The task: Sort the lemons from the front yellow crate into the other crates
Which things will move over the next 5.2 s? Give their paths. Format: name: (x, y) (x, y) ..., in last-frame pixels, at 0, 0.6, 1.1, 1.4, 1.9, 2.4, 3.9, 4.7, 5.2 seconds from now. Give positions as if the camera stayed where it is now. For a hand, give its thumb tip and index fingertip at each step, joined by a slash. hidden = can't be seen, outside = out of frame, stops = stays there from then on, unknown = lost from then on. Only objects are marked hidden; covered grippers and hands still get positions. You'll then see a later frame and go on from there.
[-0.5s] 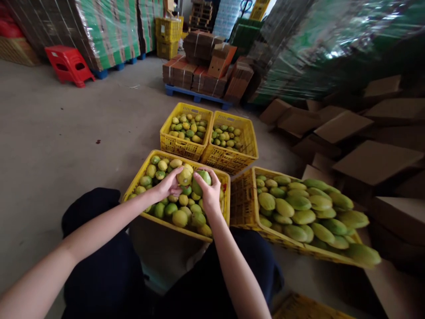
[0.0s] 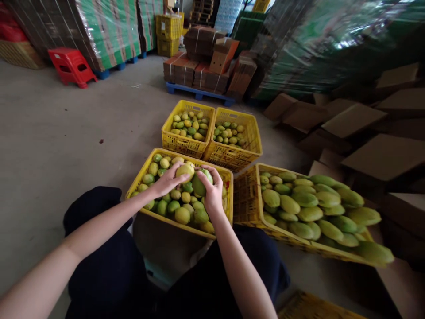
yellow lemon: (185, 173) (197, 167) (192, 170) (190, 177) (188, 163) (184, 162) (171, 168) (170, 200) (174, 202)
round green lemon: (202, 182) (220, 181) (218, 182) (214, 187) (210, 172) (206, 171) (195, 179) (246, 184) (228, 178)
left hand: (190, 174)/(188, 170) (197, 155)/(207, 164) (197, 153)/(201, 165) (197, 160)/(199, 176) (185, 156)/(194, 157) (182, 154)/(192, 163) (172, 157)/(176, 159) (183, 192)/(182, 201) (190, 169)/(190, 174)
right hand: (199, 171)/(202, 169) (226, 166)/(222, 173) (222, 168)/(216, 172) (217, 168)/(211, 176) (217, 168)/(215, 164) (212, 161)/(203, 169) (200, 171)/(189, 172) (258, 172)/(246, 173) (239, 164)/(228, 168)

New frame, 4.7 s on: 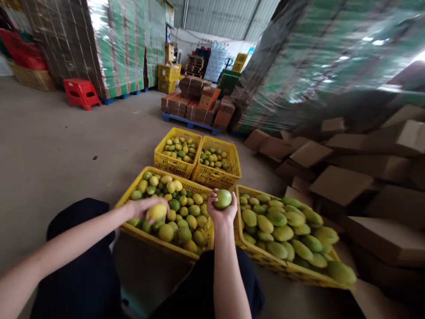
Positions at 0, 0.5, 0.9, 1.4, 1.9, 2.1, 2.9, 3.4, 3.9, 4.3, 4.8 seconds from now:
round green lemon: (223, 199) (209, 194) (210, 193) (168, 213) (202, 174) (212, 155) hidden hidden hidden hidden hidden
long bumpy yellow lemon: hidden hidden hidden hidden hidden hidden hidden (162, 176) (145, 166) (151, 166) (144, 167)
left hand: (169, 204)/(167, 213) (176, 183)/(176, 189) (163, 152)/(162, 153) (151, 215)/(151, 215) (151, 201)/(153, 203) (146, 209)/(155, 212) (162, 181)/(166, 183) (153, 170)/(158, 169) (139, 160)/(150, 158) (148, 158)/(158, 160) (143, 160)/(150, 164)
right hand: (231, 189)/(222, 190) (216, 182)/(209, 185) (216, 183)/(210, 187) (169, 198)/(171, 201) (207, 164)/(203, 167) (215, 172)/(210, 172) (169, 181)/(173, 185) (163, 161)/(164, 180) (180, 191)/(180, 190) (173, 202)/(173, 202) (170, 196)/(173, 199)

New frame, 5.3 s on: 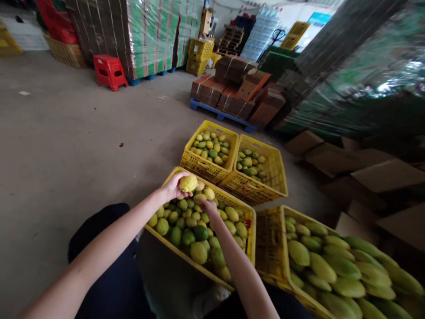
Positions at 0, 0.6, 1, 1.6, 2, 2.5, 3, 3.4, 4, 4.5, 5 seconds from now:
long bumpy yellow lemon: (188, 183) (221, 187) (211, 199) (230, 196) (237, 196) (236, 193) (225, 202) (229, 200) (222, 204) (224, 212) (244, 216)
small yellow-green lemon: hidden (241, 202) (233, 209) (244, 204) (257, 208) (257, 210) (249, 214) (254, 212) (242, 207) (235, 200) (212, 194)
left hand: (190, 175)/(195, 180) (225, 183)/(226, 188) (216, 187)/(219, 188) (245, 211)/(231, 187) (248, 212)/(239, 185) (243, 201)/(238, 187) (229, 187)/(236, 201) (230, 188)/(235, 196) (223, 191)/(231, 189) (225, 190)/(233, 188) (211, 182)/(219, 185)

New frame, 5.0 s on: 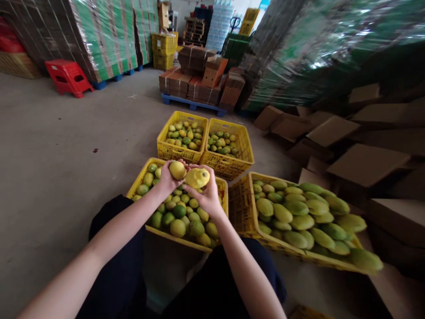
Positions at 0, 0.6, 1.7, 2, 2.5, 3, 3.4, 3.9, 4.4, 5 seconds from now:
long bumpy yellow lemon: (197, 178) (195, 180) (193, 181) (196, 189) (197, 187) (194, 188) (200, 193) (200, 186) (202, 182) (203, 180)
small yellow-green lemon: (177, 170) (181, 178) (179, 181) (182, 189) (181, 185) (180, 179) (177, 178) (177, 175) (184, 171) (180, 173)
left hand: (175, 160)/(180, 160) (184, 164)/(187, 170) (185, 166)/(185, 172) (188, 176)/(188, 178) (183, 169)/(185, 173) (182, 164)/(181, 170) (179, 166)/(180, 170) (176, 166)/(178, 165) (181, 164)/(188, 165) (181, 170)/(183, 163)
right hand: (183, 185)/(195, 167) (192, 186)/(190, 171) (191, 191)/(189, 174) (190, 197)/(194, 182) (188, 193)/(196, 182) (192, 181)/(191, 181) (203, 177)/(196, 185) (203, 178)/(200, 177) (207, 175)/(198, 177) (205, 174)/(204, 173)

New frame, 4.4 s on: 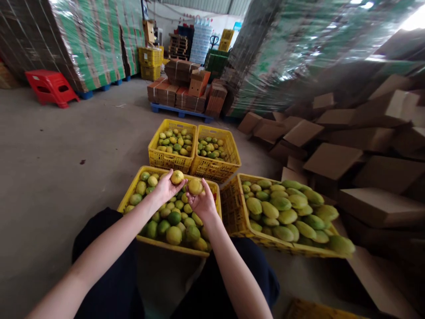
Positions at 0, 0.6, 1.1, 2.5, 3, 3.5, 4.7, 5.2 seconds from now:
long bumpy yellow lemon: (195, 186) (195, 185) (190, 183) (166, 211) (189, 198) (188, 191) (194, 194) (213, 190)
small yellow-green lemon: (177, 177) (173, 179) (174, 180) (164, 192) (165, 190) (167, 190) (168, 181) (160, 172)
left hand: (173, 170)/(180, 171) (173, 176)/(175, 170) (177, 192)/(174, 171) (161, 182)/(168, 183) (164, 176)/(171, 177) (166, 178)/(173, 177) (164, 169)/(172, 165) (162, 165)/(167, 162)
right hand: (198, 179)/(191, 182) (197, 178)/(196, 178) (183, 189)/(191, 175) (159, 205)/(170, 202) (190, 182)/(186, 187) (192, 186)/(189, 182) (198, 186)/(193, 180) (217, 185)/(215, 177)

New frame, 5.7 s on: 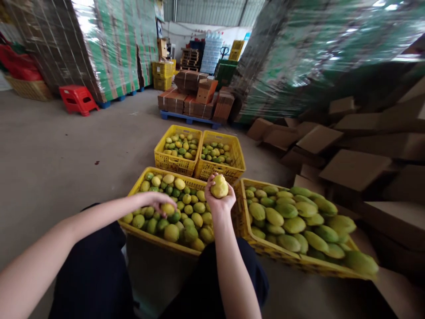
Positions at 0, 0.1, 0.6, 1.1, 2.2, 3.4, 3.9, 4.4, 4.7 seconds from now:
long bumpy yellow lemon: (219, 187) (220, 186) (193, 193) (199, 175) hidden hidden hidden hidden hidden
small yellow-green lemon: (167, 209) (171, 161) hidden hidden hidden hidden hidden hidden hidden
left hand: (173, 179)/(175, 181) (170, 154)/(171, 155) (157, 179)/(158, 178) (147, 202)/(152, 196) (146, 206)/(150, 197) unknown
right hand: (224, 183)/(223, 176) (224, 182)/(223, 176) (195, 185)/(192, 182) (202, 169)/(199, 170) (226, 181)/(229, 177) (199, 177)/(198, 179) (204, 174)/(203, 176) (203, 174)/(203, 177) (204, 180)/(202, 182)

